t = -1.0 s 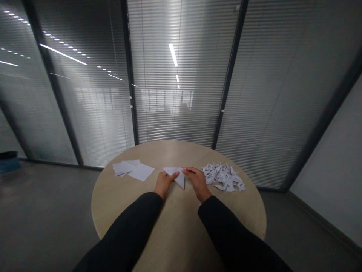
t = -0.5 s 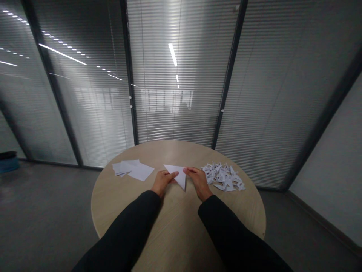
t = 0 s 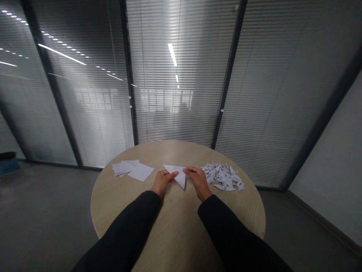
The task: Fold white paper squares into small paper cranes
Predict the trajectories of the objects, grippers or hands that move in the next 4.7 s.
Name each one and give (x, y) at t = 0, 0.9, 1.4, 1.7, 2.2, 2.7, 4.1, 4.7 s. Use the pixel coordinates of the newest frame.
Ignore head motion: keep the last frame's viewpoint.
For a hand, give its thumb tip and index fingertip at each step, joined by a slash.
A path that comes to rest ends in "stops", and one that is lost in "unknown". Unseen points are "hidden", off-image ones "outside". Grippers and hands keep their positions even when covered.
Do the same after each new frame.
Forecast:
white paper square with printed text on one side: (179, 174) (177, 178) (177, 174) (177, 173) (178, 170) (179, 169) (183, 165) (185, 164)
left hand: (178, 172)/(180, 173) (178, 176)/(176, 178) (180, 177)/(181, 181) (181, 177)/(181, 182) (180, 179)/(182, 184) (182, 180)/(182, 186) (183, 181)/(181, 186) (178, 173)/(179, 184)
right hand: (184, 169)/(183, 169) (183, 174)/(183, 174) (184, 172)/(184, 172) (184, 171)/(184, 171) (186, 170)/(186, 169) (186, 169)/(186, 168) (191, 166)/(191, 166) (192, 165)/(192, 165)

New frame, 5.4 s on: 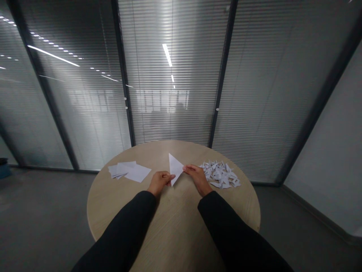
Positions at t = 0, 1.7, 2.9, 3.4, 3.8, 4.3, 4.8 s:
white paper square with printed text on one side: (175, 168) (164, 172) (170, 173) (170, 172) (169, 171) (174, 171) (175, 171)
left hand: (175, 175)/(172, 181) (149, 162)/(150, 162) (173, 172)/(173, 172) (169, 169)/(170, 170) (169, 170)/(169, 173) (173, 170)/(176, 173) (177, 176)/(178, 175)
right hand: (183, 167)/(182, 167) (165, 190)/(167, 195) (177, 171)/(176, 172) (179, 173)/(176, 163) (173, 179)/(172, 176) (178, 172)/(179, 175) (178, 172)/(180, 175)

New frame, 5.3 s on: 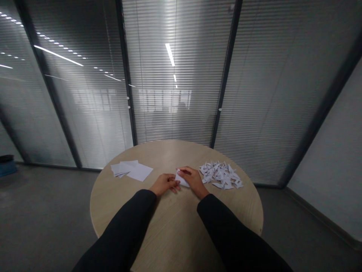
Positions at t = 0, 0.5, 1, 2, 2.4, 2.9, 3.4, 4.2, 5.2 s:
white paper square with printed text on one side: (181, 179) (182, 180) (182, 180) (180, 176) (177, 173) (177, 173) (175, 173) (178, 175) (180, 173)
left hand: (182, 182)/(182, 183) (182, 181)/(181, 183) (182, 181)/(181, 183) (178, 176)/(175, 175) (174, 172)/(170, 166) (176, 173)/(174, 167) (177, 172)/(177, 176) (179, 178)/(180, 181) (183, 183)/(181, 185)
right hand: (179, 172)/(177, 170) (179, 171)/(179, 171) (179, 171)/(180, 172) (183, 168)/(184, 168) (183, 169)/(184, 168) (183, 169)/(183, 169) (181, 169)/(182, 169) (185, 168)/(184, 169) (186, 168)/(186, 168)

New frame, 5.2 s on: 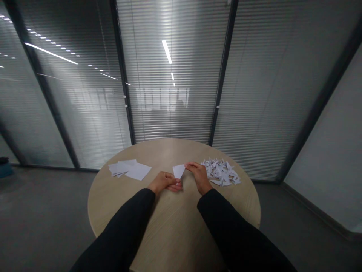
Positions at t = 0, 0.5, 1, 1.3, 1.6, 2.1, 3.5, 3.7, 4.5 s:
white paper square with printed text on one side: (179, 171) (179, 170) (176, 172) (175, 171) (175, 175) (176, 172) (176, 184) (178, 189) (176, 182)
left hand: (182, 180)/(180, 183) (183, 182)/(179, 184) (181, 175)/(180, 174) (178, 173)/(178, 176) (178, 176)/(178, 181) (176, 173)/(177, 173) (177, 180)/(176, 182) (180, 183)/(176, 187) (177, 177)/(176, 182)
right hand: (185, 165)/(185, 165) (186, 164)/(186, 164) (182, 166)/(182, 165) (181, 168)/(180, 166) (176, 172)/(176, 172) (178, 171)/(177, 171) (177, 177)/(176, 177) stops

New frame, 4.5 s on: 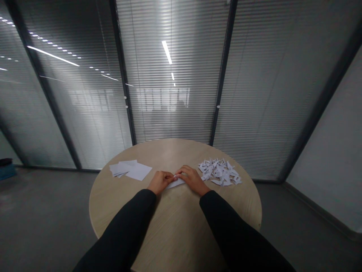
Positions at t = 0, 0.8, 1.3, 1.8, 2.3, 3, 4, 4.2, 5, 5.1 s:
white paper square with printed text on one side: (176, 182) (178, 179) (178, 178) (178, 177) (180, 173) (178, 179) (176, 177) (175, 175) (171, 172) (172, 172)
left hand: (177, 177)/(176, 182) (178, 177)/(176, 183) (178, 177)/(176, 183) (178, 175)/(177, 182) (175, 172)/(173, 179) (174, 171)/(174, 175) (175, 170)/(175, 174) (172, 168)/(172, 173) (167, 167)/(168, 167) (167, 168)/(168, 163)
right hand: (176, 174)/(176, 177) (180, 170)/(179, 173) (178, 171)/(176, 173) (179, 170)/(179, 173) (182, 166)/(182, 168) (177, 171)/(176, 173) (178, 169)/(176, 171) (178, 171)/(175, 173) (178, 173)/(179, 178) (178, 173)/(179, 178)

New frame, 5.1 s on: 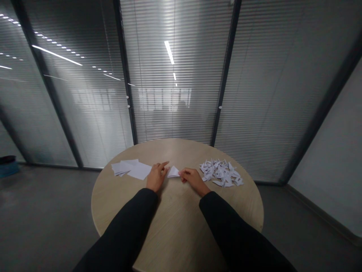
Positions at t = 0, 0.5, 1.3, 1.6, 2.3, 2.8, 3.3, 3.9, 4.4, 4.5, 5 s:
left hand: (168, 168)/(169, 163) (178, 179)/(179, 168) (168, 166)/(170, 165) (168, 165)/(170, 164) (167, 168)/(168, 165) (169, 167)/(170, 166) (172, 170)/(173, 166) (174, 174)/(175, 170) (174, 173)/(175, 171) (174, 174)/(175, 171) (172, 168)/(177, 170)
right hand: (179, 173)/(180, 178) (179, 171)/(182, 177) (182, 168)/(184, 176) (182, 169)/(184, 176) (173, 182)/(172, 176) (175, 176)/(173, 177) (181, 169)/(182, 170) (185, 166)/(185, 167) (183, 168)/(184, 168) (182, 169)/(183, 168) (184, 169)/(185, 166)

